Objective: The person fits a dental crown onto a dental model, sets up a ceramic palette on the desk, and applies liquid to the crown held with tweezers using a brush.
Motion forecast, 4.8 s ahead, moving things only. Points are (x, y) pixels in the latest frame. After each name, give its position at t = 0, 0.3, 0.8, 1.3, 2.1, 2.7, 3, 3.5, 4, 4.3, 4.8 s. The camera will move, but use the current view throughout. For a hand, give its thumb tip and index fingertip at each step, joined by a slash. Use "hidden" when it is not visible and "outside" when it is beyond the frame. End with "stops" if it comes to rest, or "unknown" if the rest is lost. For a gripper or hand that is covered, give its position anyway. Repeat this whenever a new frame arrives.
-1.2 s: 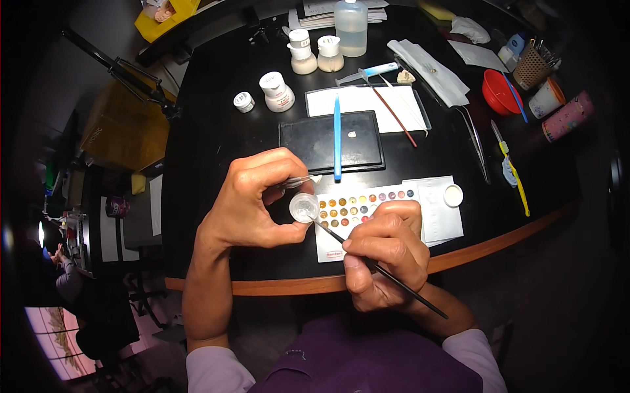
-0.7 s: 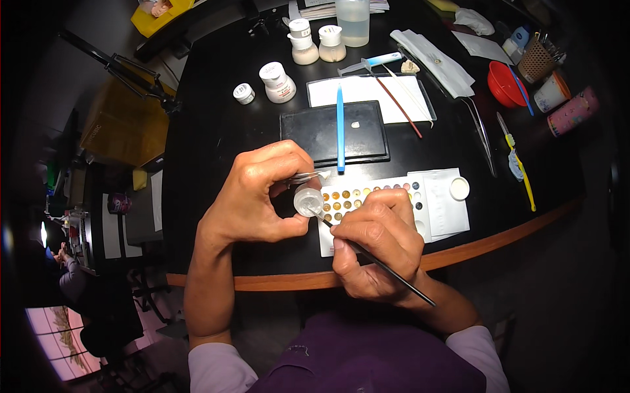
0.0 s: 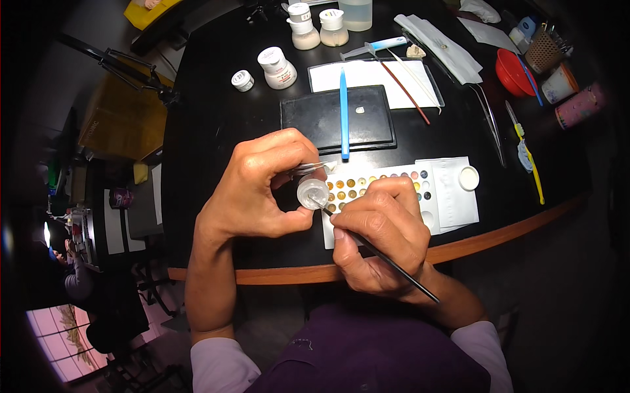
thin black brush: (377, 252) (381, 250) (377, 250) (379, 251) (385, 241) (381, 239) (379, 243) (380, 247) (377, 245) (379, 244) (383, 244)
right hand: (342, 230)/(341, 220) (345, 230)/(343, 219) (343, 229)/(338, 217) (345, 229)/(340, 217) (356, 221)/(354, 214) (352, 218)/(349, 211) (352, 220)/(348, 215) (350, 226)/(346, 217) (349, 222)/(343, 216) (351, 222)/(345, 216) (352, 227)/(349, 217)

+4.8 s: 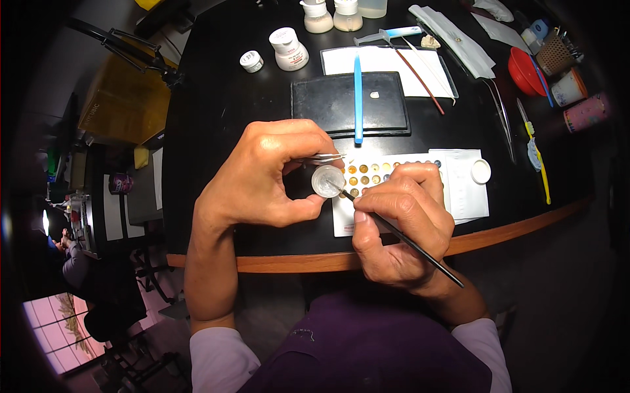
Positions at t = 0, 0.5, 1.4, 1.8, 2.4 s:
thin black brush: (398, 234) (434, 235) (498, 230) stops
small translucent open jar: (328, 181) (319, 179) (305, 205) stops
metal tweezers with dental crown: (321, 158) (313, 154) (300, 176) (307, 179) (305, 173)
left hand: (317, 195)/(333, 164) (308, 195)/(319, 163) (288, 216)/(306, 189) (292, 212)/(314, 190) (286, 213)/(304, 183)
right hand: (365, 214)/(364, 204) (408, 223)/(411, 215) (477, 230)/(473, 223) (479, 230)/(472, 226) (482, 229)/(477, 223)

